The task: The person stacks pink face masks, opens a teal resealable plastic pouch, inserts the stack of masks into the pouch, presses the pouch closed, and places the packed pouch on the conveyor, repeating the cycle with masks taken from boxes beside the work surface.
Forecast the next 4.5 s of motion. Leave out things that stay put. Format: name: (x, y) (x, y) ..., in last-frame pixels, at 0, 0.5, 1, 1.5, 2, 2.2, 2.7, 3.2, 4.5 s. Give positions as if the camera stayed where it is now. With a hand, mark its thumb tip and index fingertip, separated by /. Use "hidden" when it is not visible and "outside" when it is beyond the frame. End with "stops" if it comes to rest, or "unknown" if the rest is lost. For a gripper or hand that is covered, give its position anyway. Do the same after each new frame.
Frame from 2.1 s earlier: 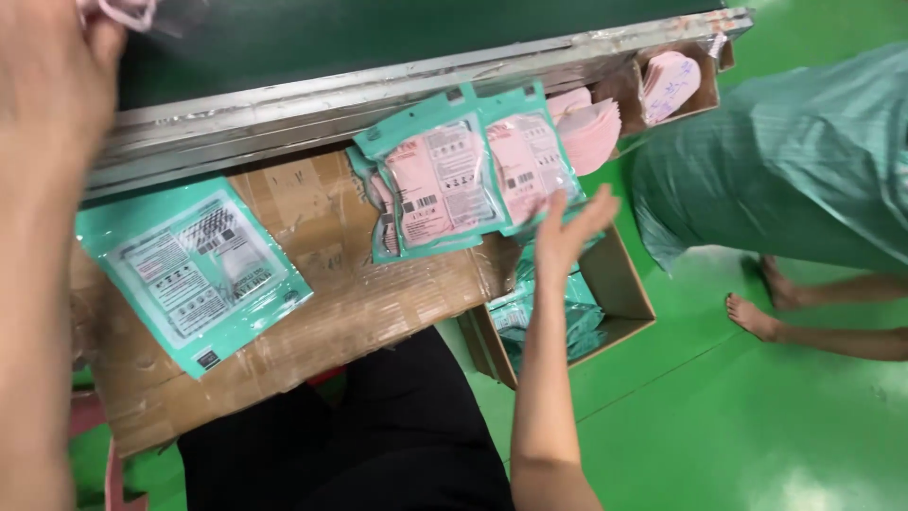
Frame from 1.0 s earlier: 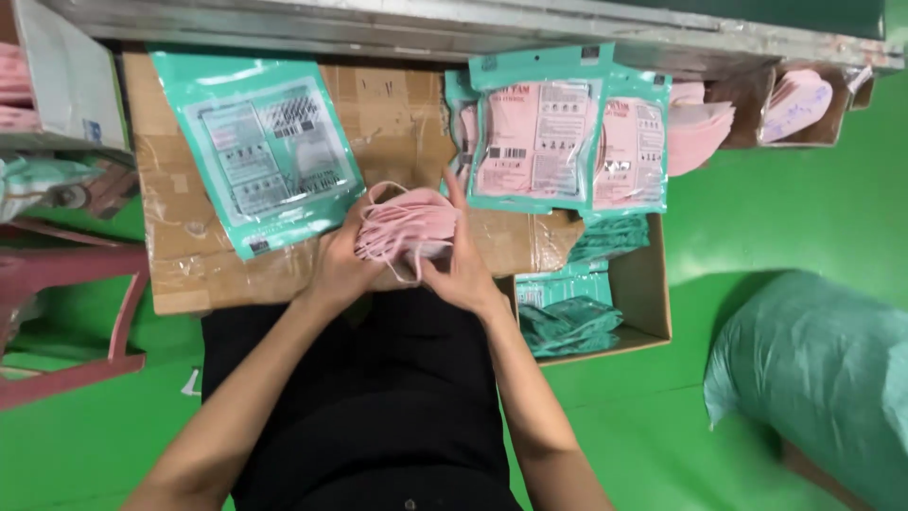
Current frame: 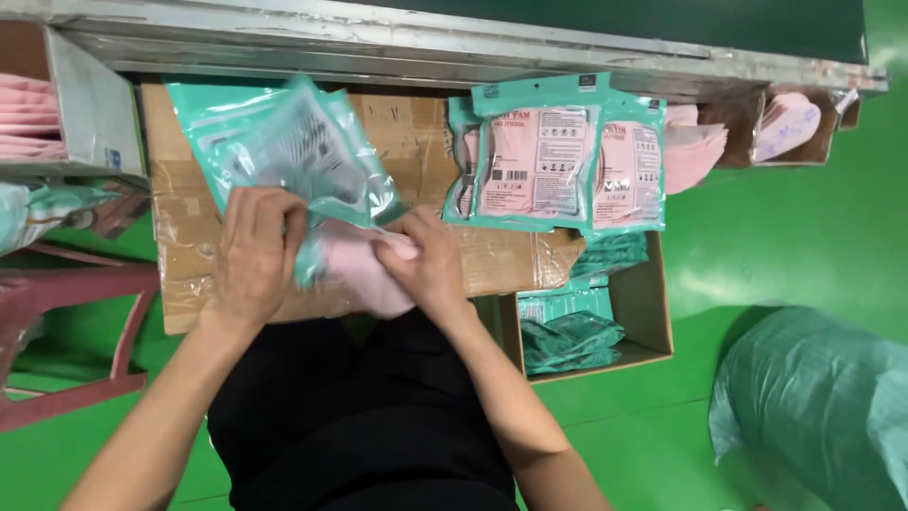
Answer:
stack of pink face masks: (363, 264) (366, 228) (324, 143) (377, 228) (392, 281) (386, 274) hidden hidden hidden
stack of pink face masks: hidden hidden hidden hidden hidden hidden outside (459, 208) (385, 262)
teal resealable pouch: (301, 173) (294, 145) (308, 146) (377, 223) (391, 273) (386, 262) outside outside outside
left hand: (306, 219)/(304, 205) (336, 233)/(317, 200) (401, 276)/(407, 268) (318, 234)/(317, 219) (341, 247)/(338, 228) (351, 254)/(351, 235) outside (404, 232)/(400, 158) (348, 249)/(352, 234)
right hand: (376, 241)/(389, 232) (385, 206)/(410, 176) (390, 230)/(383, 224) (444, 220)/(464, 190) (455, 211)/(453, 206) (430, 225)/(431, 222) outside (436, 215)/(442, 167) (407, 245)/(409, 224)

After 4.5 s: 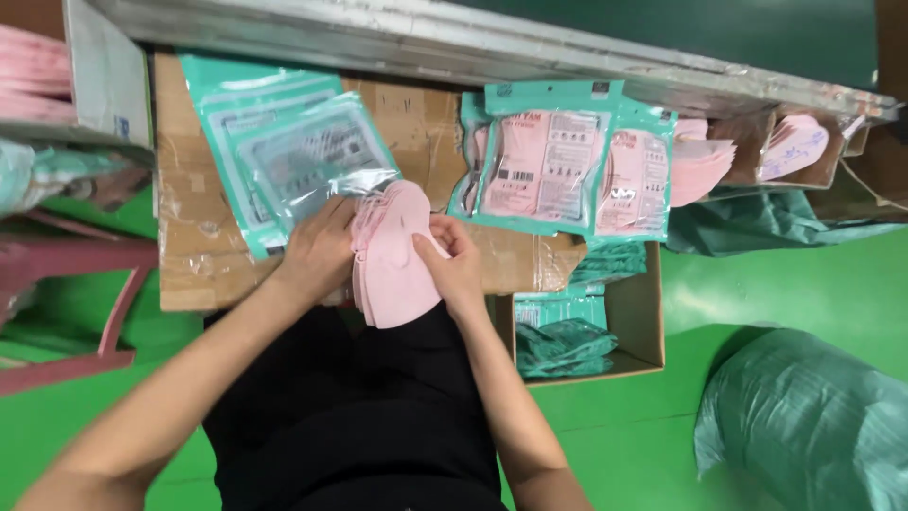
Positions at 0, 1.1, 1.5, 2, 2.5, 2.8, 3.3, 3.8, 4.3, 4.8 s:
stack of pink face masks: (394, 255) (380, 169) (397, 201) (409, 259) (403, 286) (395, 283) hidden hidden hidden hidden
stack of pink face masks: hidden hidden hidden hidden hidden hidden outside (452, 195) (413, 227) (364, 234)
teal resealable pouch: (319, 168) (351, 148) (379, 180) (426, 236) (408, 275) (401, 265) outside stops
left hand: (360, 239)/(366, 225) (385, 231)/(381, 215) (395, 260)/(401, 223) (352, 221)/(354, 205) (359, 228)/(359, 223) (380, 236)/(378, 227) outside (417, 246)/(395, 140) (412, 248)/(388, 177) (319, 213)/(317, 205)
right hand: (419, 240)/(421, 219) (423, 232)/(411, 223) (447, 234)/(458, 207) (489, 222)/(513, 194) (466, 222)/(466, 220) (435, 236)/(440, 229) (424, 107)/(441, 53) (463, 226)/(492, 177) (433, 240)/(460, 184) (405, 209)/(412, 192)

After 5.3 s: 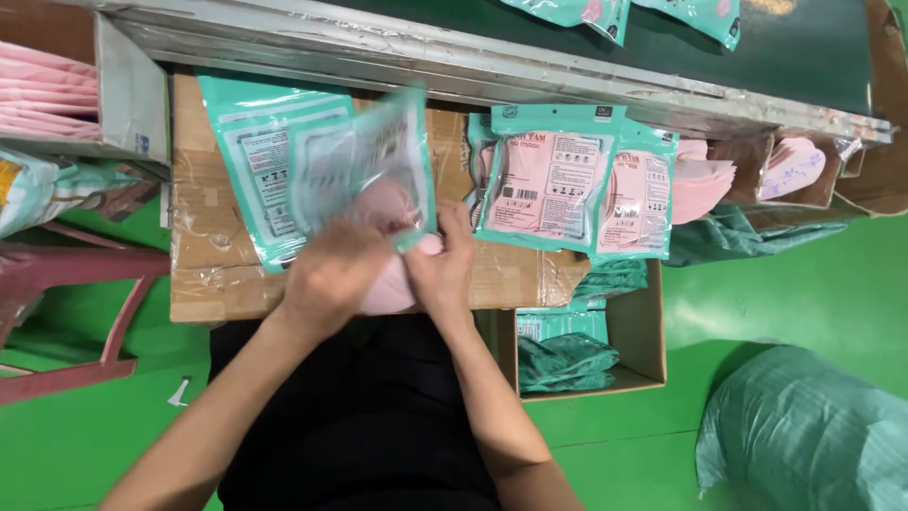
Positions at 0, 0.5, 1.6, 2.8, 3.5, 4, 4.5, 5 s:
stack of pink face masks: (393, 244) (387, 205) (398, 264) hidden hidden hidden hidden hidden
stack of pink face masks: hidden hidden hidden outside (424, 245) (419, 241) (371, 257) (380, 258)
teal resealable pouch: (362, 170) (318, 132) (409, 244) (590, 16) stops
teal resealable pouch: (270, 168) (270, 168) (270, 168) (270, 168) (270, 168) (270, 168) (292, 163) (339, 192)
left hand: (365, 250)/(369, 240) (354, 220)/(345, 196) (345, 233)/(342, 212) outside (405, 291)/(381, 189) (414, 260)/(382, 194) (318, 242)/(320, 237) (360, 261)/(364, 249)
right hand: (399, 231)/(412, 215) (421, 214)/(441, 194) (486, 227)/(506, 200) (389, 158)/(396, 104) (421, 266)/(458, 196) (424, 273)/(449, 221) (403, 239)/(401, 221) (391, 238)/(411, 217)

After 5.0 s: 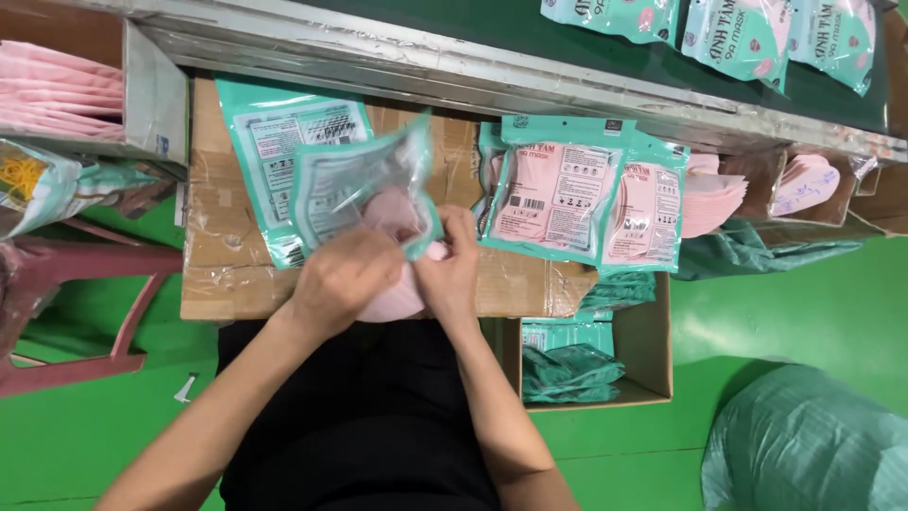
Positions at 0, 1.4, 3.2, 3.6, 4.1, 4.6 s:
stack of pink face masks: (394, 255) (415, 281) hidden hidden hidden hidden
stack of pink face masks: hidden hidden outside (468, 233) (423, 247) (403, 249)
teal resealable pouch: (362, 187) (434, 262) (615, 12) stops
teal resealable pouch: (284, 149) (284, 149) (284, 149) (284, 149) (284, 149) (315, 170)
left hand: (375, 258)/(380, 246) (367, 232)/(365, 219) outside (427, 276)/(410, 173) (425, 267)/(401, 212) (338, 234)/(343, 221)
right hand: (405, 236)/(426, 217) (492, 246)/(494, 230) (470, 143)/(483, 95) (467, 257)/(489, 207) (444, 278)/(467, 215) (441, 233)/(439, 216)

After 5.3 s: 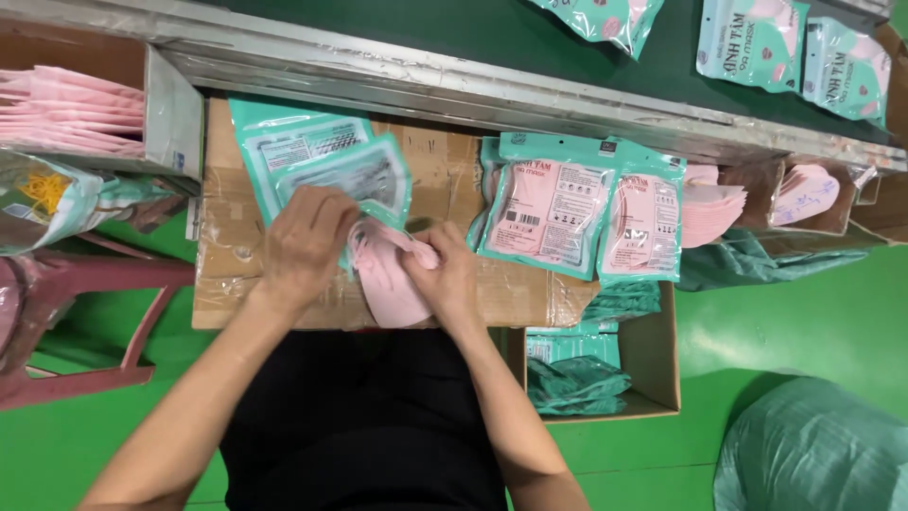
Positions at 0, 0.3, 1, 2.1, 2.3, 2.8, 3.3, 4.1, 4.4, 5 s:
stack of pink face masks: (390, 273) (418, 249) (392, 163) (420, 308) (411, 307) (399, 312) hidden hidden hidden hidden
stack of pink face masks: hidden hidden hidden hidden hidden hidden outside (422, 261) (422, 251) (383, 250)
teal resealable pouch: (345, 192) (393, 173) (377, 161) (424, 293) (414, 296) (403, 288) (571, 13) stops
teal resealable pouch: (291, 146) (291, 146) (291, 146) (291, 146) (291, 146) (291, 146) (291, 146) (291, 146) (291, 146) (283, 176)
left hand: (356, 220)/(357, 209) (365, 257)/(336, 231) (428, 301)/(432, 308) (377, 261)/(375, 251) (377, 266)/(378, 256) (399, 277)/(401, 259) (375, 8)/outside (420, 295)/(382, 197) (419, 272)/(384, 211) (344, 245)/(351, 224)
right hand: (402, 248)/(413, 239) (428, 235)/(438, 224) (434, 239)/(420, 229) (492, 248)/(491, 232) (470, 258)/(470, 248) (428, 272)/(429, 259) (501, 102)/(541, 54) (417, 280)/(470, 201) (435, 274)/(451, 224) (406, 234)/(409, 218)

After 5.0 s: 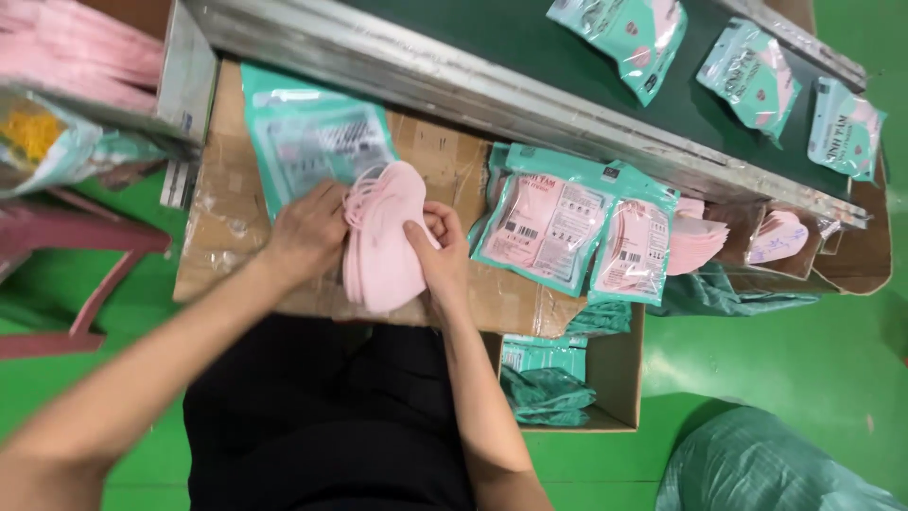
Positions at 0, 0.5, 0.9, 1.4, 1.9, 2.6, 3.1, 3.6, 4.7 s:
stack of pink face masks: (384, 237) (402, 237) (392, 200) (394, 170) (396, 240) (403, 293) (434, 262) hidden hidden
stack of pink face masks: hidden hidden hidden hidden hidden hidden hidden outside (435, 249)
teal resealable pouch: (319, 145) (371, 148) (308, 113) (363, 167) (395, 233) (409, 279) (449, 243) (664, 75) (664, 75)
left hand: (348, 225)/(358, 205) (380, 251)/(379, 242) (367, 211)/(364, 193) (386, 234)/(399, 224) (410, 267)/(414, 227) (377, 243)/(375, 234) (423, 219)/(418, 183) (476, 16)/outside (385, 244)/(377, 203)
right hand: (410, 224)/(415, 208) (422, 228)/(435, 217) (424, 240)/(422, 223) (422, 243)/(409, 235) (434, 265)/(448, 242) (481, 246)/(481, 241) (483, 230)/(496, 218) (502, 189)/(526, 155) (461, 252)/(465, 238)

